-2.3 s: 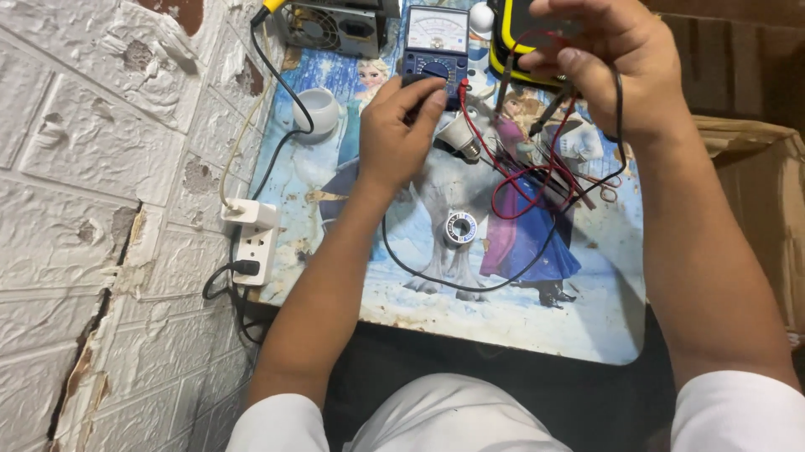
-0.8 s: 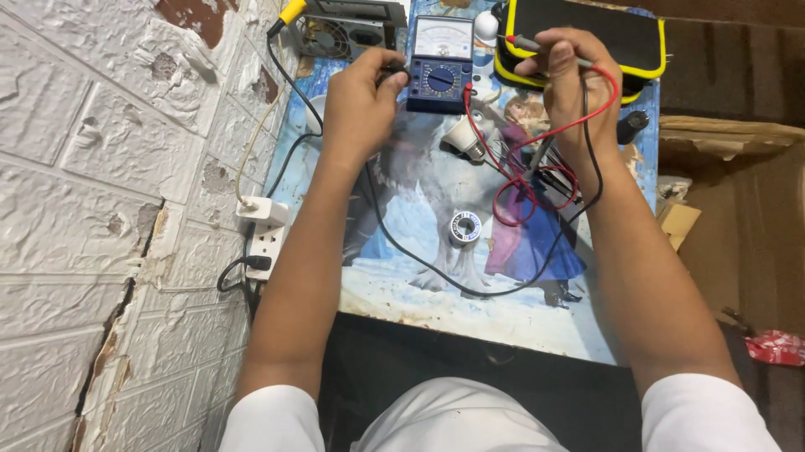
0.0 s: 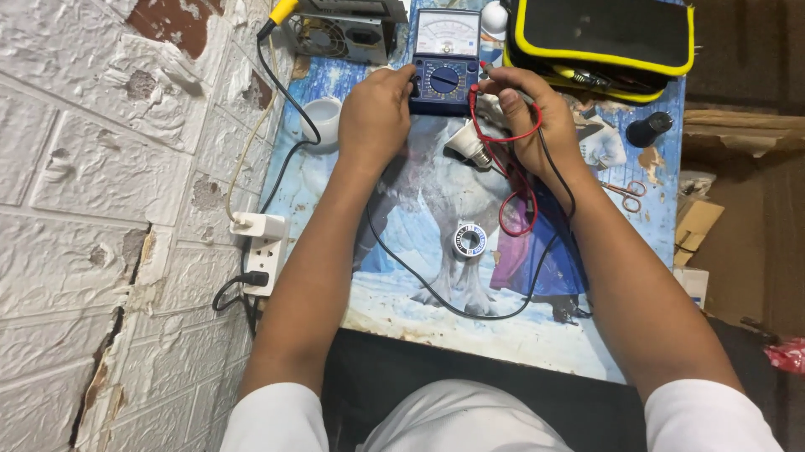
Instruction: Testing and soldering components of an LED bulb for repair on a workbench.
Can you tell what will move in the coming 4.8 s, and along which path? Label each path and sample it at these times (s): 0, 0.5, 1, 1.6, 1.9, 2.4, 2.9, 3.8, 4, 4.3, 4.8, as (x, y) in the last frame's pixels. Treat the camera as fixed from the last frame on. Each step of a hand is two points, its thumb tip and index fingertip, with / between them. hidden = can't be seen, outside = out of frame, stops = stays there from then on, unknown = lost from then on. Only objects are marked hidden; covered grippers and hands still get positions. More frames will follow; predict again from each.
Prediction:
white LED bulb without dome: (468, 143) (468, 143) (468, 143) (468, 143) (476, 158) (433, 166) hidden hidden (454, 164) stops
red multimeter probe with lead: (508, 85) (505, 96) (503, 101) (525, 70) (559, 54) (623, 36) (605, 38) (550, 148) (572, 171) (596, 181) (591, 134)
black multimeter probe with lead: (523, 176) (521, 183) (515, 180) (537, 177) (552, 175) (580, 179) (579, 184) (629, 212) (622, 225) (611, 228) (595, 224)
left hand: (404, 87)/(413, 66) (398, 103)/(416, 73) (412, 100)/(419, 75) (438, 96)/(435, 73) (470, 141)/(478, 93) (430, 148)/(435, 134) (536, 138)/(540, 143) (569, 153)/(576, 151) (580, 175)/(576, 175) (589, 268)/(596, 241) (454, 82)/(438, 76)
right hand: (503, 91)/(490, 75) (493, 100)/(480, 84) (490, 104)/(479, 86) (511, 97)/(510, 57) (534, 88)/(541, 42) (588, 67)/(608, 21) (571, 84)/outside (755, 130)/(627, 127) (770, 151)/(611, 129) (628, 169)/(594, 163) (592, 141)/(581, 131)

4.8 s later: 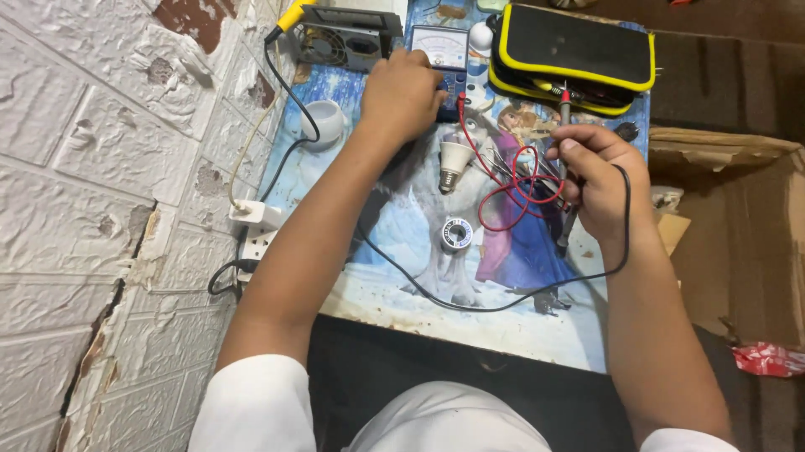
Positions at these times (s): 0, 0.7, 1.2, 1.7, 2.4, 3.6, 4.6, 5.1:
red multimeter probe with lead: (565, 138) (487, 98) (482, 102) (478, 111) (504, 79) (477, 159) (463, 166) (463, 177)
black multimeter probe with lead: (570, 220) (533, 196) (511, 182) (507, 186) (518, 165) (565, 154) (521, 179) (523, 187)
left hand: (443, 92)/(428, 87) (441, 85)/(436, 82) (427, 95)/(441, 86) (429, 96)/(433, 90) (472, 68)/(478, 64) (484, 134)/(496, 115) (475, 136)/(487, 133) (479, 146)/(490, 142)
right hand: (566, 144)/(556, 135) (485, 106)/(472, 93) (482, 112)/(470, 98) (479, 116)/(468, 103) (507, 95)/(489, 82) (541, 149)/(539, 137) (504, 129)/(505, 111) (468, 84)/(463, 74)

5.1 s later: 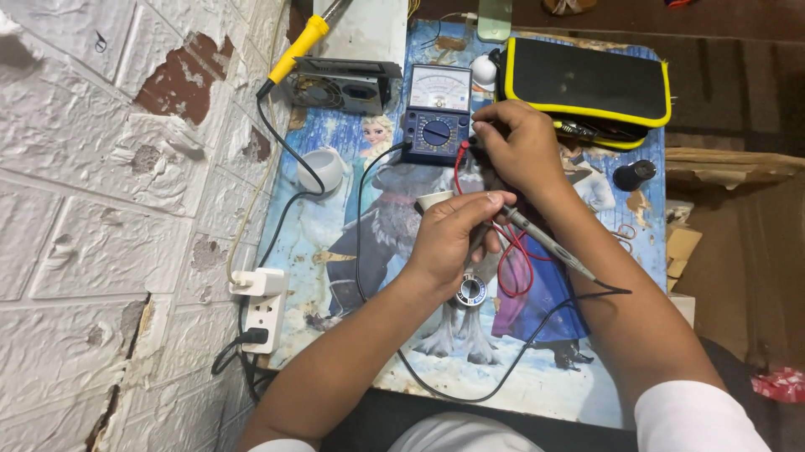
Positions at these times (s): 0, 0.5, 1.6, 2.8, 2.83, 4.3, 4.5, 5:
white LED bulb without dome: (434, 202) (434, 202) (434, 202) (434, 202) (434, 202) (434, 202) (446, 207) (477, 198)
red multimeter probe with lead: (481, 231) (482, 233) (481, 233) (470, 222) (470, 220) (576, 213) (574, 216) (572, 225)
black multimeter probe with lead: (547, 242) (549, 246) (549, 245) (536, 216) (536, 214) (568, 231) (564, 235) (546, 256)
left hand: (497, 200)/(508, 193) (500, 202)/(511, 196) (499, 200)/(511, 196) (479, 184)/(494, 178) (477, 183)/(492, 177) (459, 218)/(421, 170) (461, 224)/(431, 176) (465, 213)/(461, 207)
right hand: (479, 124)/(474, 115) (462, 123)/(463, 113) (462, 121)/(469, 118) (656, 234)/(595, 231) (635, 310)/(567, 284) (538, 232)/(540, 218) (531, 234)/(536, 220) (517, 257)/(526, 234)

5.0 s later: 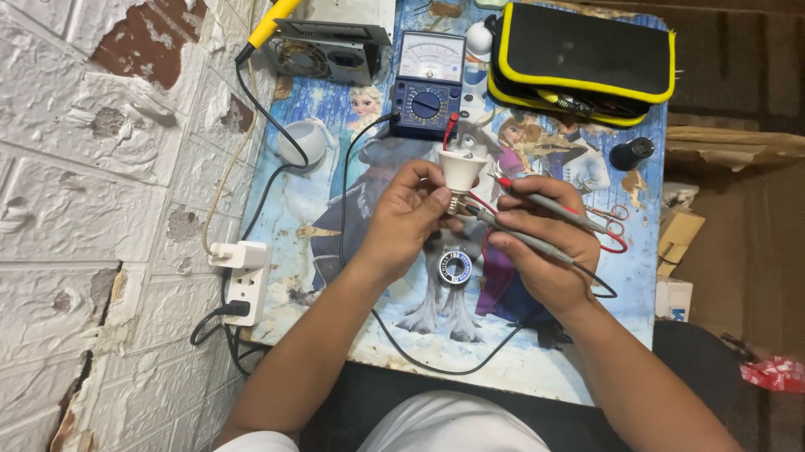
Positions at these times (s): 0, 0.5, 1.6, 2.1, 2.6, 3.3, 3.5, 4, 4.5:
white LED bulb without dome: (460, 176) (463, 191) (486, 219) (487, 220) (487, 221) (487, 220) (487, 220) (487, 219) (452, 172)
red multimeter probe with lead: (548, 205) (575, 199) (588, 232) (584, 236) (584, 237) (584, 238) (584, 238) (588, 237) (553, 208)
black multimeter probe with lead: (521, 236) (530, 247) (549, 233) (548, 238) (548, 238) (548, 238) (548, 238) (547, 237) (510, 224)
left hand: (445, 191)/(441, 184) (459, 220)/(428, 210) (441, 236)/(443, 241) (440, 238)/(441, 244) (441, 239)/(439, 243) (439, 240)/(437, 244) (442, 237)/(437, 244) (441, 235)/(438, 242) (449, 207)/(445, 204)
right hand: (491, 236)/(502, 213) (514, 216)/(529, 188) (541, 235)/(557, 238) (527, 235)/(546, 243) (527, 235)/(546, 244) (527, 237)/(545, 243) (528, 238)/(544, 243) (538, 233)/(555, 240) (494, 226)/(517, 209)

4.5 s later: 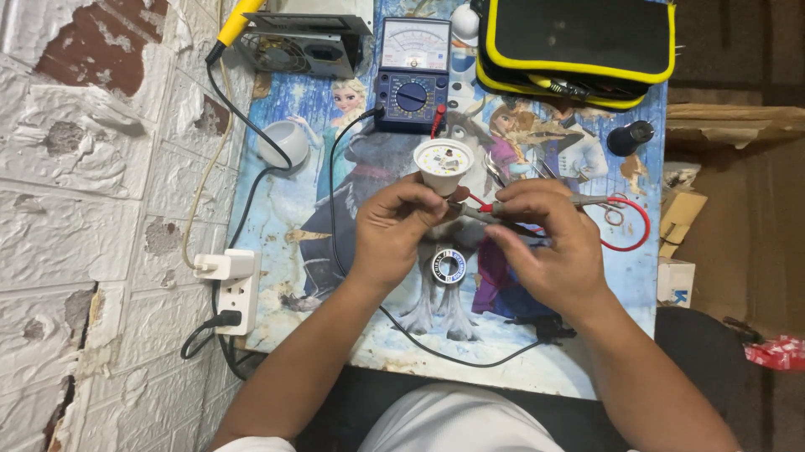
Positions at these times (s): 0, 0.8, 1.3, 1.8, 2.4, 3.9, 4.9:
white LED bulb without dome: (443, 167) (449, 159) (440, 160) (448, 178) (509, 248) (503, 247) (474, 223)
red multimeter probe with lead: (547, 203) (551, 210) (553, 210) (562, 207) (629, 224) (645, 200) (546, 209)
black multimeter probe with lead: (503, 222) (495, 219) (500, 224) (491, 222) (504, 202) (503, 199) (519, 218)
left hand: (440, 204)/(436, 201) (446, 209)/(452, 177) (446, 214)/(444, 178) (451, 230)/(458, 206) (504, 281)/(514, 278) (503, 281)/(500, 273) (481, 263)/(483, 264)
right hand: (487, 225)/(510, 206) (501, 220)/(517, 214) (502, 229)/(521, 215) (513, 226)/(536, 203) (587, 247)/(613, 237) (634, 223)/(640, 195) (518, 213)/(512, 201)

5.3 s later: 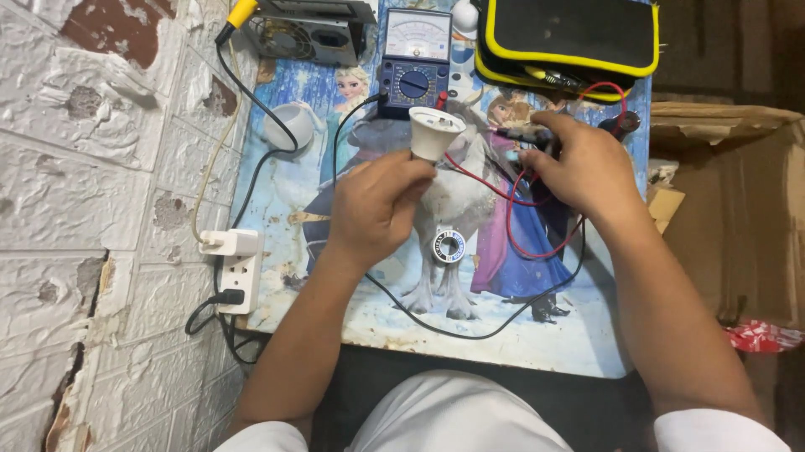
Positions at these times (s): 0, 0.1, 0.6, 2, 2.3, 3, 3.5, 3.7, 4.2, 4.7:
white LED bulb without dome: (433, 134) (422, 144) (419, 199) (374, 152) stops
red multimeter probe with lead: (538, 137) (532, 135) (524, 125) (524, 125) (524, 125) (524, 125) (524, 125) (524, 125) hidden hidden
yellow-handled soldering iron: (241, 11) (241, 11) (241, 11) hidden hidden outside (280, 8) (304, 149) (334, 229) (352, 228)
metal tweezers: (499, 162) (499, 162) (499, 162) (493, 152) (490, 140) (501, 135) (476, 48) (430, 29) (385, 111) (432, 102)
left hand: (423, 183)/(432, 177) (408, 182)/(403, 169) (394, 219)/(404, 181) unknown
right hand: (532, 154)/(539, 122) (530, 150)/(539, 109) (516, 157)/(523, 127) (497, 162)/(503, 151) (497, 155)/(501, 148) (521, 152)/(520, 138) (507, 72)/(500, 46) (471, 56)/(462, 40) (412, 107)/(413, 113) (443, 114)/(452, 108)

